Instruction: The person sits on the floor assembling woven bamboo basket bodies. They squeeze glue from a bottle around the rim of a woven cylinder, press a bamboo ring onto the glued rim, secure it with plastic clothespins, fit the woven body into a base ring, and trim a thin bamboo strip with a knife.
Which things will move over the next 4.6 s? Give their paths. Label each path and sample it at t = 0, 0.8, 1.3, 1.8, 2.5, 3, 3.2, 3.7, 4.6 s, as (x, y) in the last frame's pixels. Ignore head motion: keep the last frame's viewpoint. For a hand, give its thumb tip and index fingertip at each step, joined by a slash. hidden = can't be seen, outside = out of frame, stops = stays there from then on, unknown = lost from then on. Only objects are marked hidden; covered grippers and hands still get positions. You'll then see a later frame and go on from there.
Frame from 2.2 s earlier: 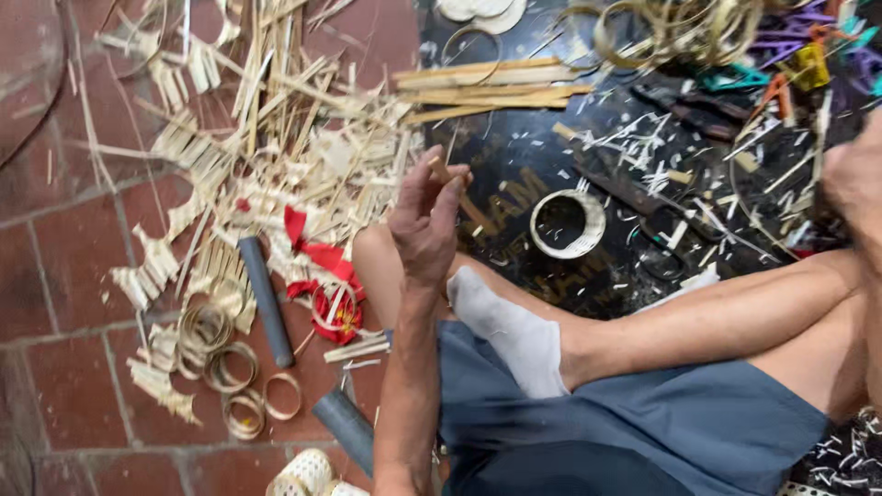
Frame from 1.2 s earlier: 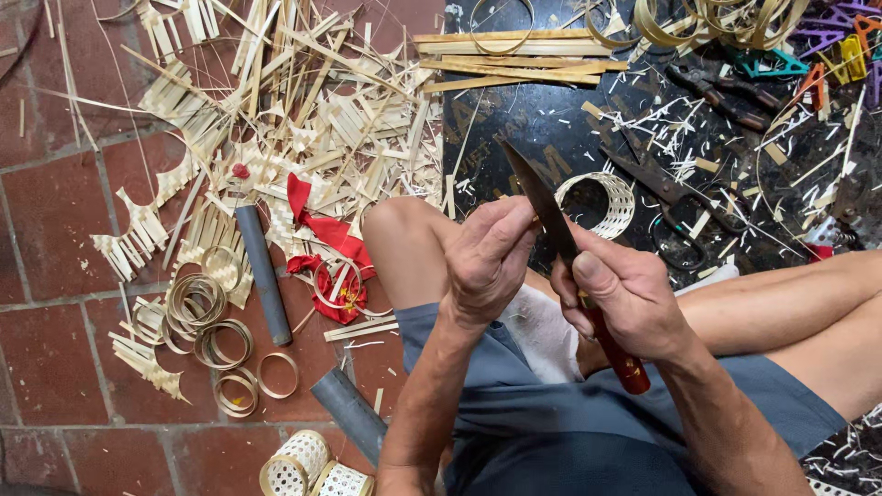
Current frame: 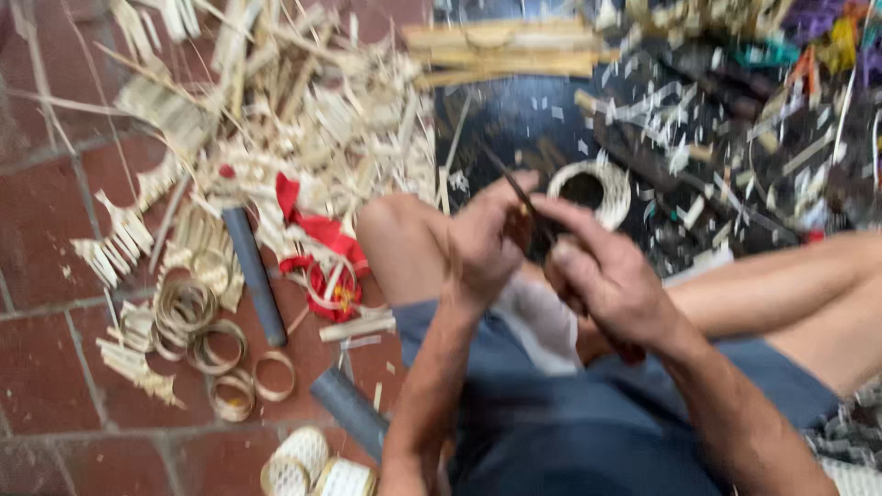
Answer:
knife with red handle: (554, 245) (677, 346) (736, 448) (662, 363) (663, 32) (812, 118) (821, 106) (831, 126) (849, 160)
thin bamboo strip: (524, 211) (589, 318) (718, 453) (766, 407) (458, 132) (527, 107) (553, 141) (689, 215) (790, 376)
slim grey plastic pipe: (255, 276) (255, 276) (255, 276) (255, 276) (255, 276) (255, 276) (255, 276) (255, 276) (661, 244)
left hand: (515, 198)/(524, 181) (545, 288)/(560, 278) (574, 371)/(606, 358) (602, 330)/(604, 324) (472, 193)/(490, 182) (530, 214)/(542, 209) (552, 232)/(564, 228) (345, 257)/(330, 250) (601, 314)/(619, 270)
right hand: (559, 252)/(539, 204) (683, 365)/(646, 342) (707, 418)/(700, 392) (649, 362)/(631, 361) (666, 84)/(675, 46) (803, 144)/(832, 112) (778, 139)/(797, 125) (725, 171)/(725, 190) (838, 406)/(820, 385)

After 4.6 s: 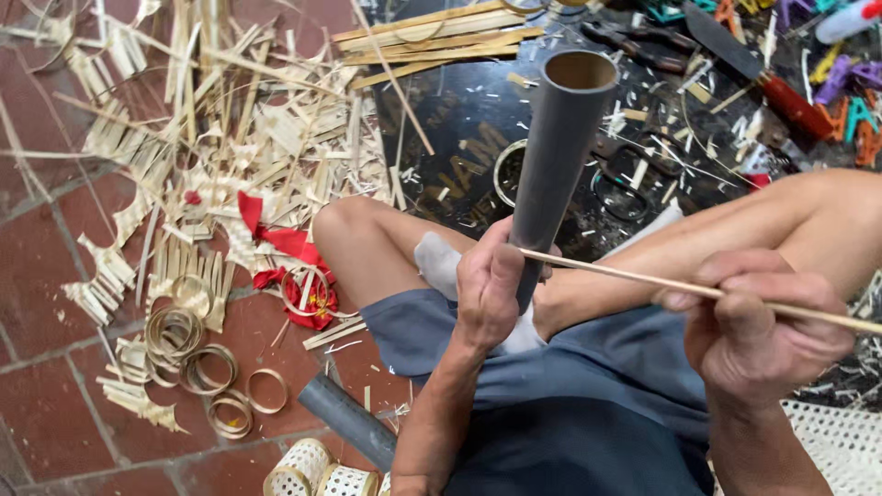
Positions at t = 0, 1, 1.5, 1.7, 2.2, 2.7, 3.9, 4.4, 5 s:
thin bamboo strip: (696, 289) (610, 286) (579, 285) (573, 358) (580, 254) (592, 283) (449, 209) (435, 231) (426, 214)
slim grey plastic pipe: (551, 179) (662, 227) (577, 241) (604, 302) (630, 220) (648, 254) (295, 186) (319, 162) (319, 162)
dark-handled pliers: (637, 44) (637, 44) (637, 44) (637, 44) (637, 44) (637, 44) (637, 44) (637, 44) (605, 40)
left hand: (506, 255)/(537, 218) (565, 292)/(576, 260) (529, 255)/(574, 278) (572, 328)/(631, 363) (568, 273)/(576, 223) (576, 296)/(586, 283) (294, 201)/(294, 211) (404, 252)/(415, 228) (451, 232)/(462, 219)
right hand: (748, 312)/(736, 297) (554, 352)/(547, 314) (651, 293)/(651, 283) (624, 313)/(616, 290) (618, 288)/(625, 271) (610, 297)/(626, 241) (432, 272)/(439, 263) (563, 115)/(561, 80) (628, 66)/(642, 52)

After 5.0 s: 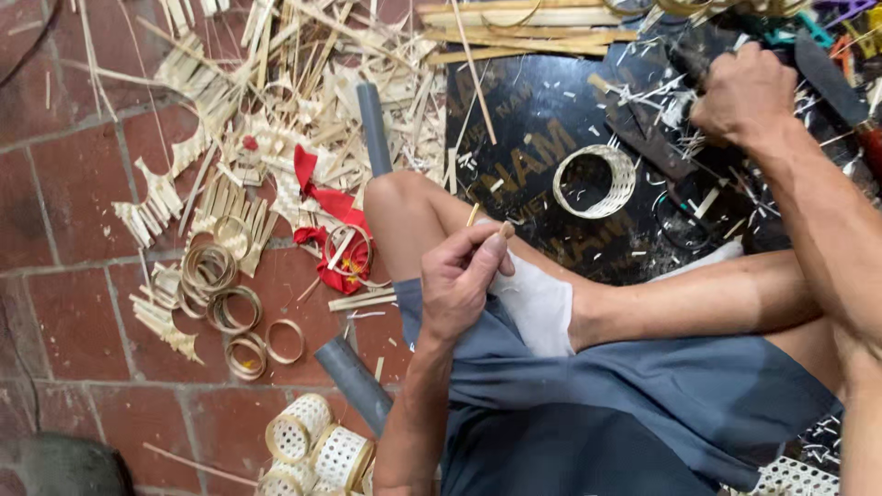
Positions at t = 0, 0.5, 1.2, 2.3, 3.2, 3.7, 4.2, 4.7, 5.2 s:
thin bamboo strip: (474, 218) (467, 226) (450, 243) (477, 298) (481, 247) (477, 249) (472, 243) (570, 216) (750, 204)
dark-handled pliers: (693, 66) (572, 255) (539, 301) (590, 322) (580, 310) (550, 334) (669, 153) (715, 113) (715, 113)
left hand: (496, 242)/(510, 231) (517, 245)/(525, 235) (492, 288)/(492, 290) (450, 198)/(464, 197) (535, 287)/(535, 283) (503, 308)/(500, 313) (410, 268)/(419, 256) (415, 200)/(437, 209) (564, 198)/(545, 167)
right hand: (713, 98)/(732, 86) (604, 286)/(588, 256) (570, 335)/(565, 331) (607, 332)/(605, 329) (581, 337)/(598, 333) (564, 352)/(550, 364) (659, 169)/(678, 165) (700, 164)/(667, 156) outside

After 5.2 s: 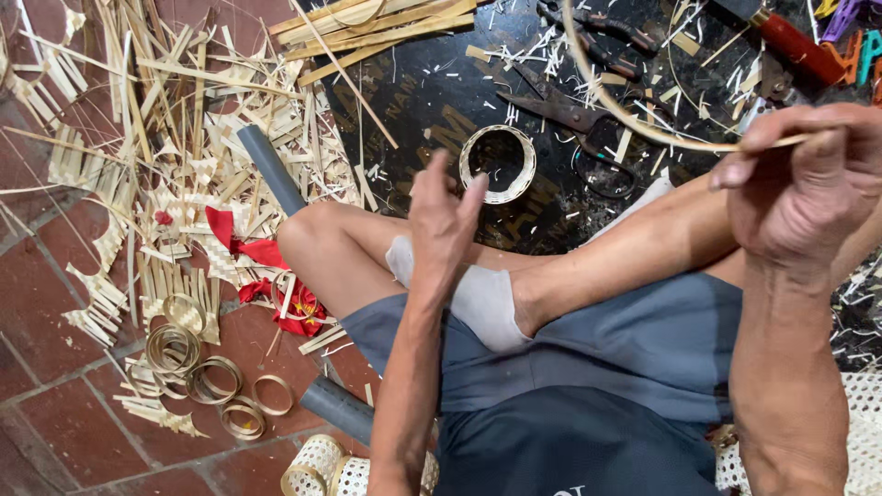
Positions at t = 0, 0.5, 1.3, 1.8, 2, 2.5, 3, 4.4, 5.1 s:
thin bamboo strip: (648, 131) (646, 232) (535, 220) (495, 164) (491, 157) (504, 152) (492, 158) (477, 152) (474, 149)
woven bamboo cylinder: (498, 164) (498, 164) (498, 164) (498, 164) (498, 164) (493, 177) (483, 181) (470, 180) (468, 168)
left hand: (471, 177)/(443, 150) (447, 173)/(454, 153) (410, 241)/(426, 239) (475, 236)/(482, 222) (468, 233)/(480, 218) (483, 206)/(479, 208) (483, 215)/(475, 213) (463, 225)/(451, 220) (454, 217)/(464, 206)
right hand: (826, 150)/(797, 137) (831, 204)/(785, 203) (665, 165)/(635, 173) (526, 251)/(530, 243) (520, 241)/(522, 232) (521, 240)/(526, 232) (520, 232)/(521, 223) (481, 211)/(490, 211) (493, 206)/(499, 208)

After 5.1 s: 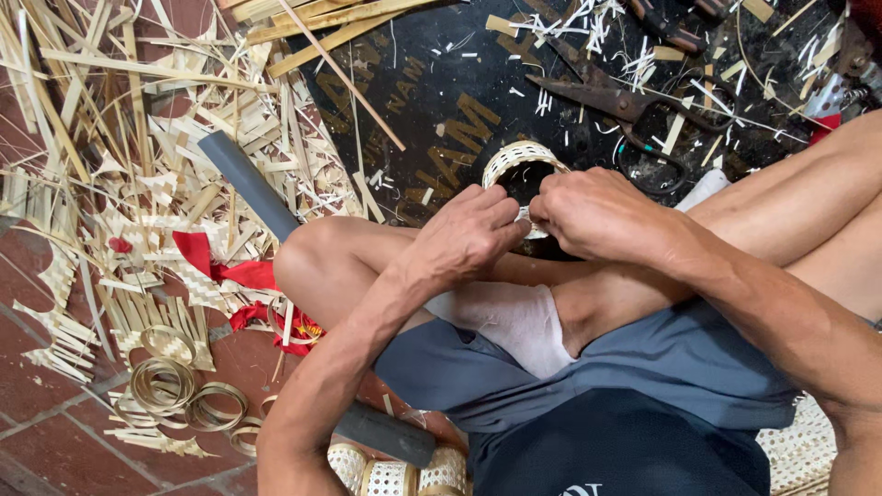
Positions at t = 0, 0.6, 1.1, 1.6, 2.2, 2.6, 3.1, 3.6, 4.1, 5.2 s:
thin bamboo strip: (524, 156) (534, 182) (515, 275) (511, 300) (494, 269) (493, 265) (515, 252) (520, 159) (511, 165) (486, 97)
woven bamboo cylinder: (525, 186) (533, 219) (517, 288) (509, 297) (504, 288) (507, 282) (525, 270) (526, 174) (523, 177) (507, 142)
left hand: (507, 243)/(519, 229) (515, 300)/(534, 273) (509, 376)/(514, 364) (497, 386)/(503, 366) (493, 371)/(503, 344) (458, 362)/(474, 335) (509, 365)/(515, 348) (512, 201)/(486, 163) (493, 185)/(492, 164) (469, 166)/(453, 133)
right hand: (547, 222)/(552, 222) (578, 285)/(560, 261) (571, 359)/(547, 340) (566, 351)/(551, 340) (557, 356)/(525, 335) (538, 357)/(542, 345) (572, 323)/(571, 274) (540, 157)/(548, 154) (529, 159)/(539, 146) unknown

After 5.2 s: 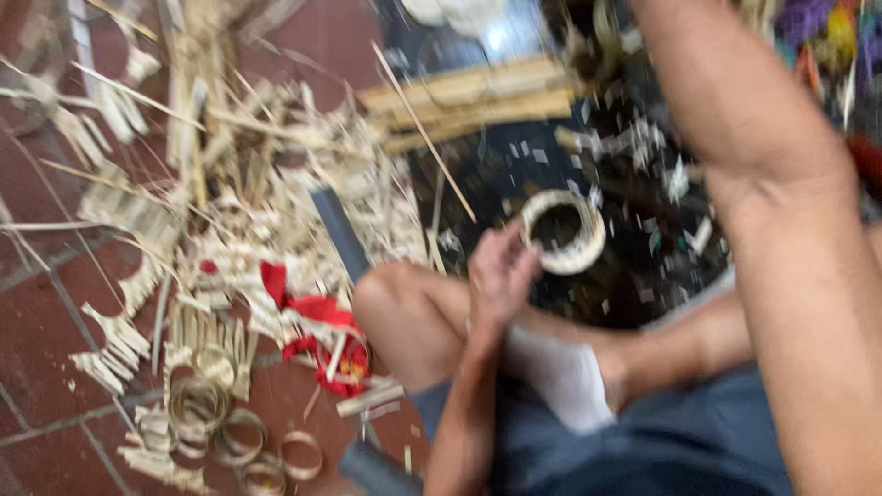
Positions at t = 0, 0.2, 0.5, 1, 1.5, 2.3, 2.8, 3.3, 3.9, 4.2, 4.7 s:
woven bamboo cylinder: (562, 231) (567, 238) (567, 242) (570, 246) (572, 244) (577, 245) (582, 265) (599, 330) (605, 280) stops
round woven bamboo disc: hidden (607, 60) (585, 247) (576, 249) (572, 241) (577, 242) (582, 265) (599, 334) (605, 280) stops
left hand: (536, 248)/(524, 219) (536, 249)/(527, 224) (534, 252)/(527, 222) (533, 245)/(529, 218) (539, 248)/(537, 219) (559, 251)/(548, 232) (561, 242)/(557, 235) (588, 311)/(578, 304) (579, 294)/(567, 268) (579, 294)/(564, 266) (583, 301)/(564, 259)

